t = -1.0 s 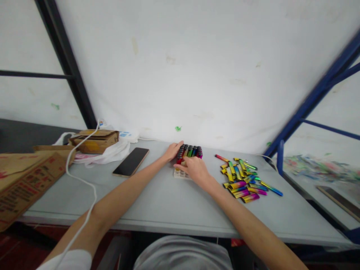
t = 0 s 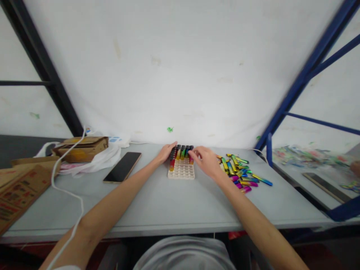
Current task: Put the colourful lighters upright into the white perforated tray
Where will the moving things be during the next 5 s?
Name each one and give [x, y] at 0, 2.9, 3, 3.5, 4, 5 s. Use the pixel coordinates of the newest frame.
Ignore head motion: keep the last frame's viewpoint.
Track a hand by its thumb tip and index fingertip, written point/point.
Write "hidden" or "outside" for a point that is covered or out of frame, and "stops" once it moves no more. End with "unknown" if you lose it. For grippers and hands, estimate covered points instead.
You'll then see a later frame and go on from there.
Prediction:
green and gold lighter: hidden hidden hidden [222, 154] [204, 151] hidden
right hand: [191, 153]/[192, 155] [174, 170]/[180, 171] [196, 158]/[199, 162] [217, 155]/[220, 156] [198, 149]/[200, 156] unknown

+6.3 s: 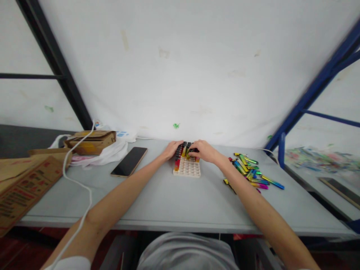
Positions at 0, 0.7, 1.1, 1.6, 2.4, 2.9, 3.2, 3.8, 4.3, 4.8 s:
red and gold lighter: hidden hidden [227, 158] [213, 145] [199, 153] [198, 155] [186, 167] [178, 166] stops
right hand: [189, 154]/[189, 154] [221, 154]/[220, 154] [226, 163]/[223, 162] [213, 144]/[211, 145] [194, 151]/[200, 161] [192, 154]/[195, 162] [182, 165]/[188, 171] [177, 168]/[179, 168] [213, 155]/[212, 158] [222, 157]/[222, 156]

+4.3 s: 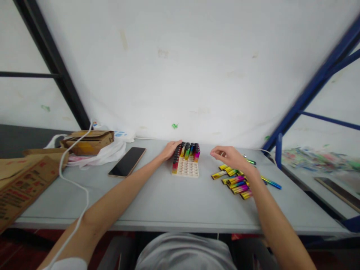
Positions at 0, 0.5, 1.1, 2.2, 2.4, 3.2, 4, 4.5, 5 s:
gold lighter: hidden [224, 155] [207, 155] [197, 160] [187, 151] [183, 153] stops
gold lighter: [218, 175] [218, 175] [218, 175] [218, 175] [218, 175] [218, 175] [211, 162] [212, 145] [196, 158]
right hand: [211, 156]/[211, 158] [221, 157]/[221, 157] [204, 147]/[203, 158] [193, 152]/[195, 158] [186, 146]/[189, 147] [186, 148]/[187, 143] [214, 166]/[214, 165] [212, 136]/[208, 143] [191, 156]/[196, 167]

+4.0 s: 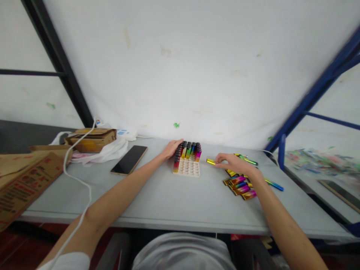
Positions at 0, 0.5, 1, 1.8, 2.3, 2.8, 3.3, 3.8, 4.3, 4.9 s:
gold lighter: [213, 162] [214, 144] [198, 157] [203, 158] [201, 158] [189, 152] [184, 152] stops
blue and gold lighter: hidden hidden hidden hidden hidden hidden hidden hidden [237, 154] [228, 153]
right hand: [216, 166]/[216, 165] [214, 136]/[210, 143] [193, 155]/[198, 166] [195, 155]/[202, 164] [195, 157]/[198, 165] [188, 149]/[192, 152] [184, 155]/[182, 155] [188, 151]/[189, 145] [231, 157]/[232, 155] [225, 157]/[224, 154]

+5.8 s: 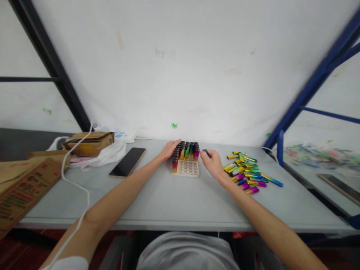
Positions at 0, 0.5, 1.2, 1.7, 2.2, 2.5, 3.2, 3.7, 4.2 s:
blue and gold lighter: [207, 153] [204, 151] [194, 146] [192, 149] [191, 152] stops
gold lighter: [232, 157] [232, 157] hidden hidden hidden [233, 156] [209, 149] [206, 148] [204, 154]
right hand: [200, 151]/[205, 160] [202, 147]/[198, 152] [192, 148]/[192, 147] [190, 151]/[190, 149] [219, 150]/[218, 150] [235, 157]/[230, 155] [207, 147]/[207, 148] [203, 146]/[204, 154] [200, 152]/[205, 162]

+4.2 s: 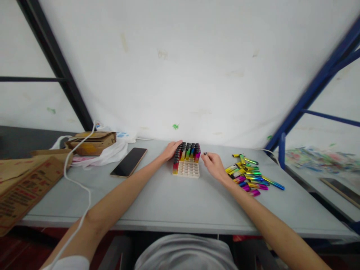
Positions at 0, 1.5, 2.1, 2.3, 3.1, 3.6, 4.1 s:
gold lighter: [206, 155] [183, 157] stops
gold lighter: [237, 155] [237, 155] [237, 156] [236, 156] [214, 149] [213, 151] [210, 157]
right hand: [202, 154]/[207, 164] [185, 156]/[185, 151] [234, 153]/[240, 150] [231, 156]/[234, 154] [215, 145]/[210, 149] [211, 146]/[212, 148] [207, 147]/[209, 159]

